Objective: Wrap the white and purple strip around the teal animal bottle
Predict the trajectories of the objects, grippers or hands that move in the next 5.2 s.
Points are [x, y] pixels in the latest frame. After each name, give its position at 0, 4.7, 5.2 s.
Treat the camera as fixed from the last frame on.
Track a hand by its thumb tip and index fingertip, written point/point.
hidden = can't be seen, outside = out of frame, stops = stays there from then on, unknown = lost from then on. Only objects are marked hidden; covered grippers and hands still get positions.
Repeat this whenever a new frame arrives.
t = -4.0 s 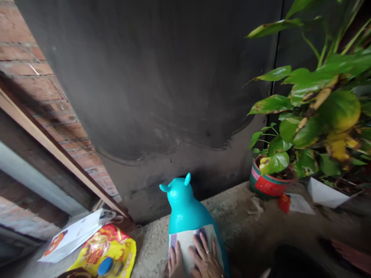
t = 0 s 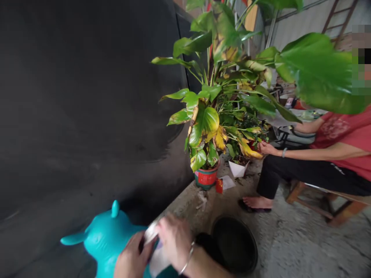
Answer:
white and purple striped cloth: [157, 249] [234, 222] [218, 205]

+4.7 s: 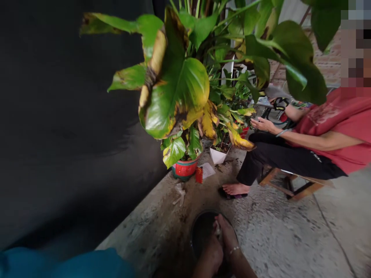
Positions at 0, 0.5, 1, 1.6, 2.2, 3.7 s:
white and purple striped cloth: [217, 228] [202, 219] outside outside outside outside
left hand: [227, 229]/[227, 233] [202, 226]/[197, 216] unknown

